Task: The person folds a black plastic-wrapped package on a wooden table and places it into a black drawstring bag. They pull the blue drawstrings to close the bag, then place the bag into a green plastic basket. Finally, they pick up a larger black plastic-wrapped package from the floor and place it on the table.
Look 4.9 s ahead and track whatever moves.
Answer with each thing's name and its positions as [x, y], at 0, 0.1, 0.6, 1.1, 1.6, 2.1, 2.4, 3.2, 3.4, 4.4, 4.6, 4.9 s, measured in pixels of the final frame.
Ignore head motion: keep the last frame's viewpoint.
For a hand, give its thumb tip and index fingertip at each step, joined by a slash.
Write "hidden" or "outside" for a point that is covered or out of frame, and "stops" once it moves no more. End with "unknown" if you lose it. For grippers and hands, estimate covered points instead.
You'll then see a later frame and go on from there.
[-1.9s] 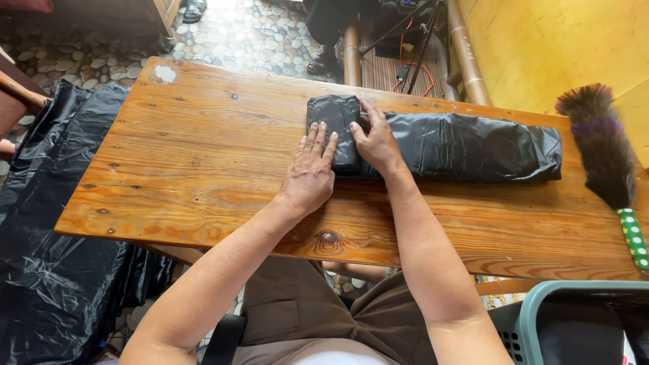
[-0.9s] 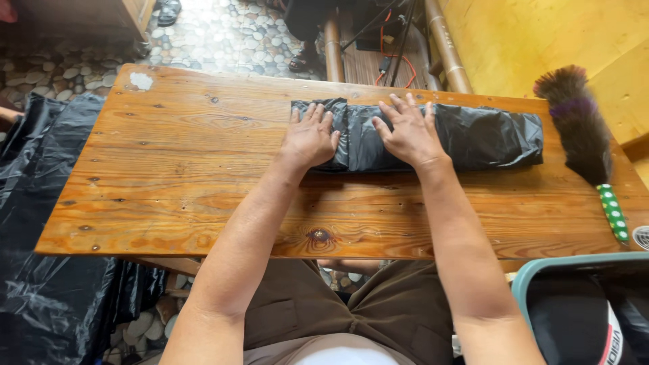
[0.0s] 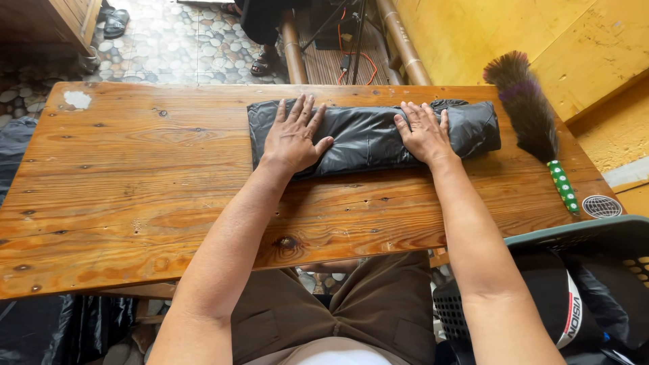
black folded plastic package: [373, 137] [372, 137] [373, 137] [371, 139] [374, 137] [377, 137] [376, 138] [369, 141] [371, 140] [394, 135] stops
left hand: [335, 136]/[320, 105] [334, 137]/[324, 111] [337, 137]/[322, 116] [339, 141]/[319, 114] [326, 125]/[312, 98] [271, 97]/[255, 84] [275, 123]/[249, 130] [273, 131]/[249, 113] [275, 126]/[252, 116] [324, 168]/[313, 114] [329, 178]/[316, 119] [324, 178]/[319, 132]
right hand: [395, 116]/[402, 104] [395, 116]/[401, 105] [411, 112]/[407, 110] [429, 113]/[436, 112] [324, 127]/[320, 105] [298, 149]/[298, 126] [296, 148]/[294, 126] [293, 153]/[289, 133] [291, 159]/[289, 137] [332, 115]/[328, 105] [336, 119]/[336, 101] [340, 134]/[333, 112]

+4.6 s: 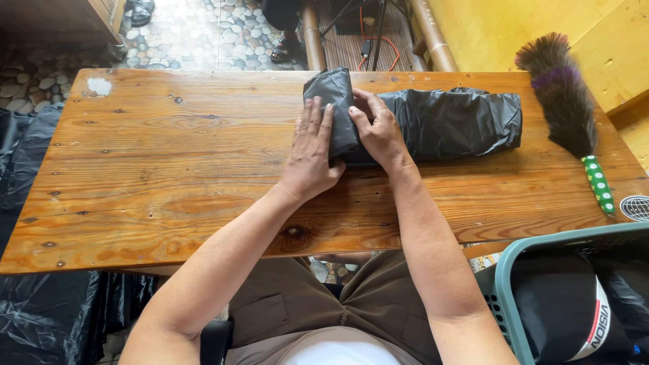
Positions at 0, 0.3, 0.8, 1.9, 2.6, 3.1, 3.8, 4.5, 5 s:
black folded plastic package: [414, 124] [412, 123] [408, 128] [400, 132] [390, 134] [375, 136] [379, 128] [386, 125] [360, 123]
left hand: [342, 167]/[330, 105] [336, 168]/[333, 120] [349, 107]/[343, 87] [351, 126]/[364, 98] [375, 146]/[370, 123] [356, 145]/[354, 123] [357, 152]/[365, 123] [360, 154]/[378, 125] [367, 155]/[376, 126]
right hand: [350, 106]/[351, 87] [355, 122]/[348, 99] [347, 129]/[342, 109] [374, 131]/[383, 110] [382, 131]/[387, 108] [444, 159]/[438, 162] [401, 138]/[412, 138] [411, 119]/[434, 107] [405, 144]/[404, 106]

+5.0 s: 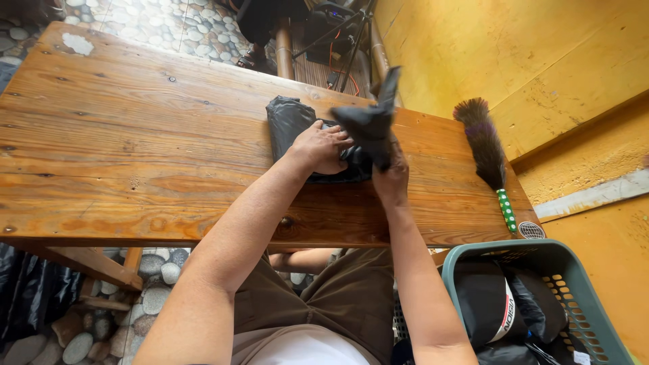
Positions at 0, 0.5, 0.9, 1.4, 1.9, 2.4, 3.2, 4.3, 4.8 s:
black folded plastic package: [345, 137] [332, 131] [330, 135] [322, 133] stops
left hand: [349, 165]/[356, 143] [350, 160]/[348, 141] [338, 149]/[314, 131] [315, 168]/[309, 124] [313, 169]/[310, 124] [324, 177]/[316, 135] [322, 181]/[318, 136] [328, 169]/[321, 135] [327, 170]/[318, 141]
right hand: [379, 160]/[384, 129] [350, 161]/[346, 126] [351, 160]/[350, 130] [332, 174]/[322, 138] [312, 175]/[309, 140] [321, 177]/[317, 132] [318, 162]/[328, 115] [318, 140]/[324, 122] [365, 125]/[391, 109]

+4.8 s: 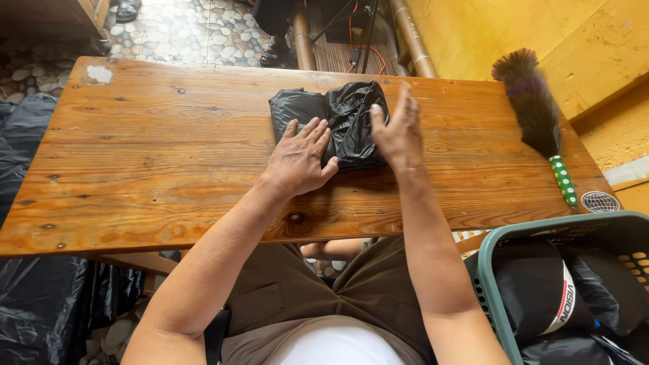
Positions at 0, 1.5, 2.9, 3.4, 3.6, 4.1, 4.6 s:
black folded plastic package: [331, 127] [301, 117] [338, 106] [326, 116] [329, 118] [333, 123] [334, 124]
left hand: [338, 161]/[328, 131] [297, 114]/[275, 119] [318, 89]/[313, 87] [328, 116]/[306, 109] [336, 121]/[310, 115] stops
right hand: [375, 107]/[405, 84] [291, 174]/[304, 128] [326, 143]/[358, 118] [315, 140]/[366, 72] [319, 132]/[346, 89] [334, 120]/[355, 111] [334, 118]/[340, 97]

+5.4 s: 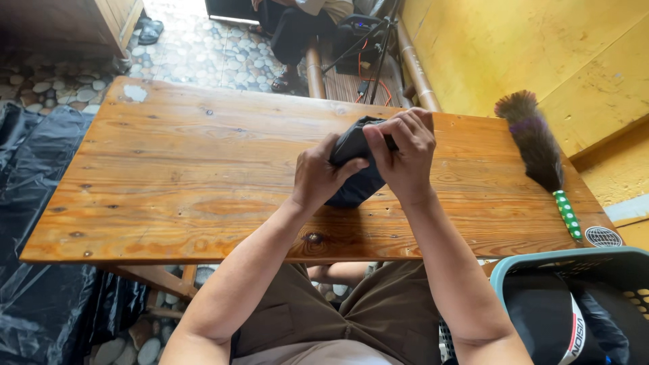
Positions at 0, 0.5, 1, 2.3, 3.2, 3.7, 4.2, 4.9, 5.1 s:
black folded plastic package: [358, 160] [359, 166] [381, 152] [367, 150] [368, 157] [390, 148] [388, 149] [383, 149] [380, 152]
left hand: [366, 158]/[346, 148] [372, 169]/[353, 152] [367, 154]/[337, 114] [356, 129]/[336, 127] [367, 152]/[338, 121] [381, 168]/[368, 149] [375, 173]/[362, 156] [368, 171]/[348, 123] [381, 169]/[366, 139]
right hand: [361, 128]/[376, 137] [377, 135]/[377, 138] [441, 119]/[417, 140] [424, 134]/[398, 140] [370, 127]/[374, 133] [426, 119]/[412, 137] [424, 120]/[413, 139] [415, 119]/[407, 136] [410, 122]/[401, 136]

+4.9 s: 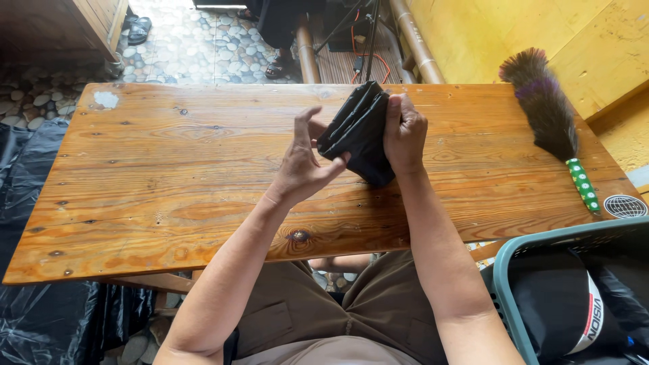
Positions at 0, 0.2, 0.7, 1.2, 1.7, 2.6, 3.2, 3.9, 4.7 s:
black folded plastic package: [363, 134] [360, 137] [355, 141] [357, 144] [360, 136] [359, 137] [357, 145] [345, 147] [327, 145]
left hand: [347, 160]/[321, 109] [361, 156]/[344, 125] [351, 147]/[337, 142] [352, 147]/[339, 144] [367, 165]/[356, 147] [351, 149]/[339, 159] [362, 109]/[334, 115] [349, 118]/[341, 118] [324, 107]/[316, 117]
right hand: [396, 97]/[390, 115] [390, 100]/[384, 116] [376, 106]/[369, 108] [369, 107]/[375, 120] [387, 99]/[389, 123] [386, 103]/[387, 123] [382, 113]/[371, 124] [375, 113]/[371, 92] [331, 123]/[339, 106]

